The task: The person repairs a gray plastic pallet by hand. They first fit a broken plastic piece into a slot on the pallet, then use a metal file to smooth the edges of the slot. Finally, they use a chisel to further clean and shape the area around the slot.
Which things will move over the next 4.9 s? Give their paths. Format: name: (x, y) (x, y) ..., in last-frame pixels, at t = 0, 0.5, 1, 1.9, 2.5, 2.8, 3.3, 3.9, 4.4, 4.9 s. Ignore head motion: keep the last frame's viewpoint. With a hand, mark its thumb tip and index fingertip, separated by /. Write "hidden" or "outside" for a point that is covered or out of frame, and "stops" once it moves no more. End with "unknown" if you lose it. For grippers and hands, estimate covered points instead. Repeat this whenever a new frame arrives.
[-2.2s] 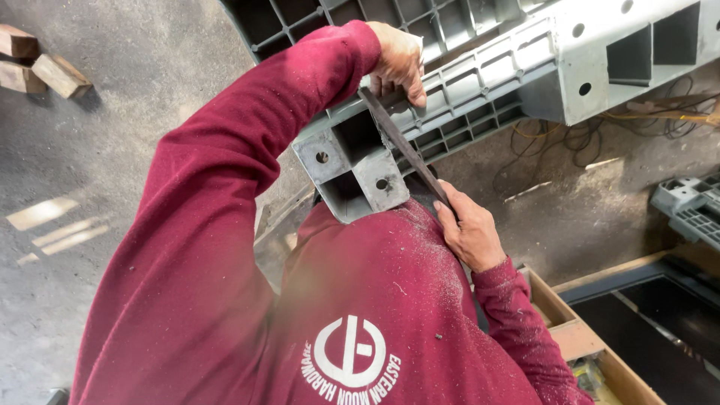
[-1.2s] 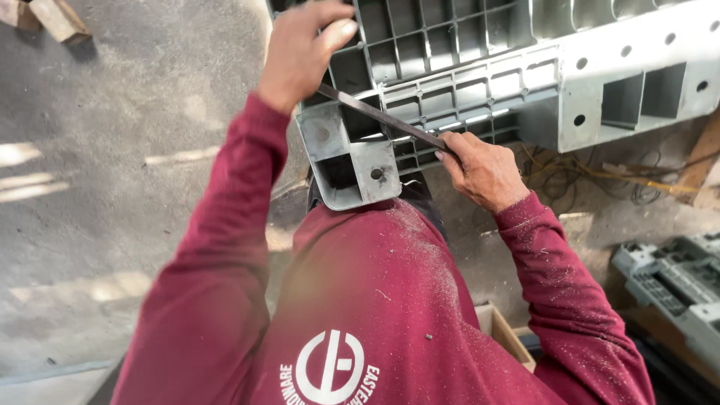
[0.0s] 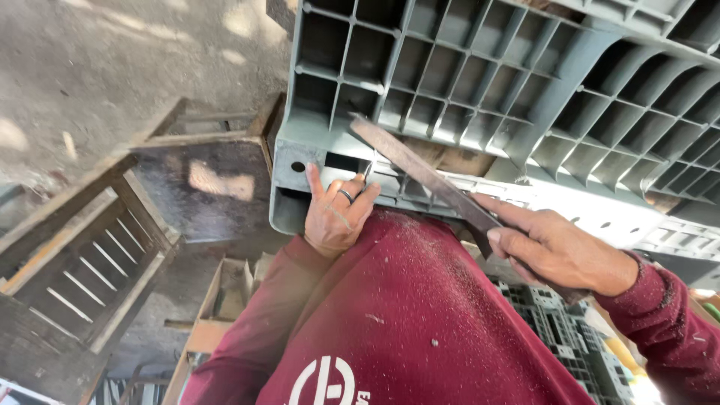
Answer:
long flat metal file: (459, 202) (453, 184) (442, 177) (439, 169) (435, 184) (421, 200) (387, 220) (365, 284) (358, 295) (357, 298)
left hand: (368, 203)/(375, 184) (365, 200)/(374, 186) (366, 199)/(374, 185) (371, 204)/(376, 186) (375, 162)/(377, 153) (387, 141)/(377, 133) (351, 212)/(362, 204) (381, 167)/(387, 151) stops
right hand: (493, 233)/(469, 188) (486, 226)/(463, 183) (472, 222)/(453, 174) (471, 230)/(464, 180) (427, 260)/(437, 235) (407, 270)/(420, 246) (367, 277)/(383, 256) (366, 305)/(350, 291) (366, 306)/(345, 288) (362, 307)/(342, 292)

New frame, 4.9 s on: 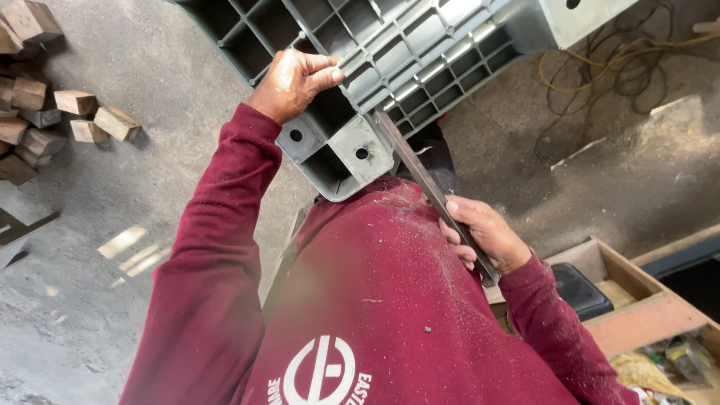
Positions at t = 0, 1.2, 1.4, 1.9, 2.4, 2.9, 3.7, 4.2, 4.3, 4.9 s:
long flat metal file: (436, 197) (547, 23) (559, 17) outside outside outside outside stops
left hand: (339, 76)/(337, 67) (545, 309)/(571, 313) (607, 168)/(636, 149) outside outside outside outside outside outside outside
right hand: (450, 201)/(426, 207) (559, 91)/(576, 50) (576, 81)/(591, 38) (630, 11)/outside (602, 3)/outside outside outside outside outside outside

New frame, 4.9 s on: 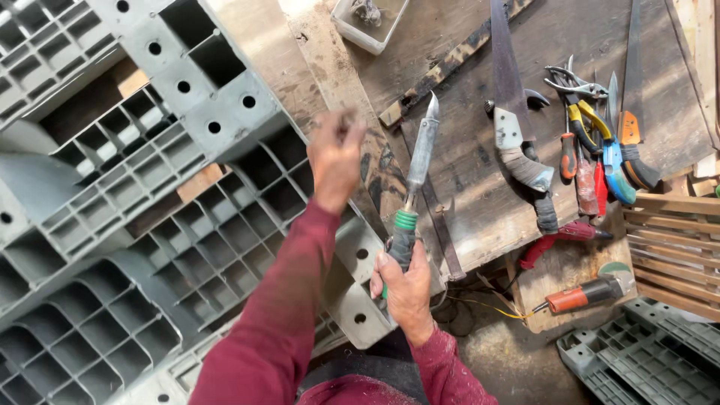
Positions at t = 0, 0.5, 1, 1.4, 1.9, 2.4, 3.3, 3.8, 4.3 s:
soldering iron with green-collared handle: (412, 195) (410, 190) (405, 204) (365, 291) (340, 397) outside outside outside outside
clear plastic tub with wet rags: (377, 9) outside (380, 25) (377, 154) (236, 252) (67, 344) outside outside outside
left hand: (360, 122)/(347, 107) (369, 23)/(349, 40) (335, 73)/(329, 85) (312, 179)/(318, 184) (186, 271)/(192, 240) (38, 363)/(55, 335) outside outside outside
right hand: (382, 255)/(391, 249) (373, 256)/(385, 241) (375, 272)/(386, 256) (364, 371)/(373, 346) outside outside outside outside outside

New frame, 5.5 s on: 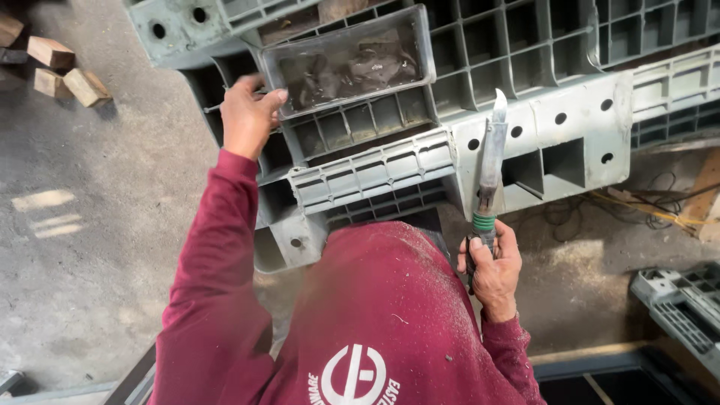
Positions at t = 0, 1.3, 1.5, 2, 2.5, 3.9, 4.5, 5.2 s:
soldering iron with green-collared handle: (487, 189) (477, 205) (483, 202) (484, 205) (481, 211) (485, 220) (480, 214) (485, 225)
left hand: (285, 90)/(262, 72) (434, 178)/(427, 134) stops
right hand: (474, 238)/(483, 219) (489, 254)/(495, 232) (500, 252)/(507, 227) (500, 251)/(511, 224) (492, 257)/(500, 235) (496, 266)/(505, 247) (490, 257)/(501, 234) (493, 269)/(500, 250)

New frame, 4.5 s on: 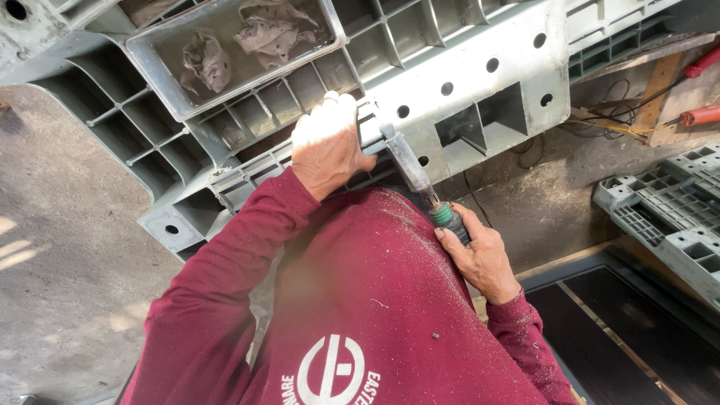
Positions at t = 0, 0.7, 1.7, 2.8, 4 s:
soldering iron with green-collared handle: (424, 187) (432, 195) (423, 191) (427, 198) (423, 206)
right hand: (439, 231)/(449, 203) (445, 240)/(451, 218) (437, 235)/(444, 209) (440, 242)/(447, 219) (429, 254)/(438, 234)

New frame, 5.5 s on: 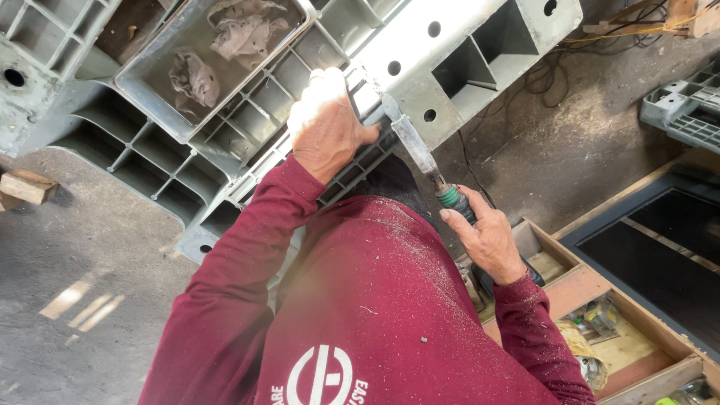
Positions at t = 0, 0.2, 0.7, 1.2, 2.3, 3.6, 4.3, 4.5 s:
soldering iron with green-collared handle: (430, 169) (430, 170) (433, 178) (431, 178) (441, 156) (444, 129) (439, 117) (440, 108)
left hand: (385, 124)/(331, 92) (381, 129)/(335, 90) (373, 131)/(336, 101) (373, 131)/(337, 94) (321, 87)/(317, 79) (320, 86)/(315, 75) (321, 85)/(316, 78) (321, 83)/(313, 71)
right hand: (446, 213)/(454, 189) (448, 216)/(452, 195) (447, 225)/(451, 204) (446, 224)/(448, 203) (472, 210)/(465, 183) (484, 174)/(471, 131) (479, 162)/(468, 119) (484, 150)/(469, 109)

